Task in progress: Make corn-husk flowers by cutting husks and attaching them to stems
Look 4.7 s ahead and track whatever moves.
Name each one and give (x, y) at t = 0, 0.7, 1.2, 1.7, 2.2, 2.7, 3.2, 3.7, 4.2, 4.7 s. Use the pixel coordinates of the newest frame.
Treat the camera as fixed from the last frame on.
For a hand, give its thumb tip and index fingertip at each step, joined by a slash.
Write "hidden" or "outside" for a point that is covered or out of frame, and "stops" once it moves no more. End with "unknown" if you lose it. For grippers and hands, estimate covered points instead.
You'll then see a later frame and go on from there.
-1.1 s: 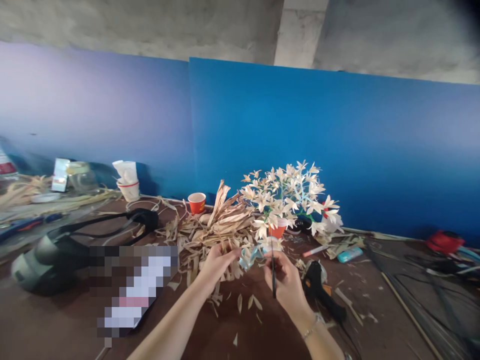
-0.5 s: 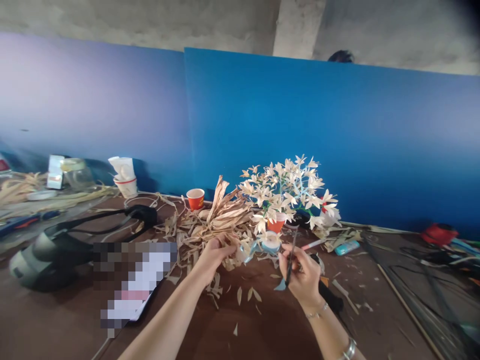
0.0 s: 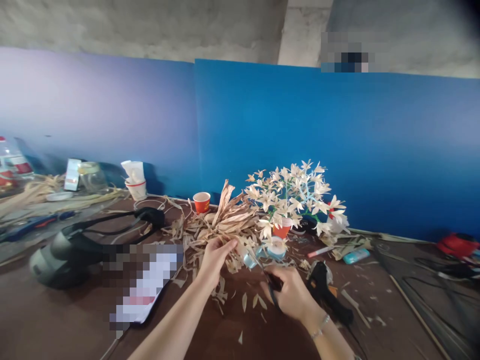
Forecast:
right hand: (265, 282)/(264, 282) (253, 285)/(255, 289) (253, 283)/(256, 287) (253, 282)/(256, 288) (253, 284)/(257, 290) (253, 285)/(257, 290) (254, 285)/(257, 290) (254, 289)/(256, 293) stops

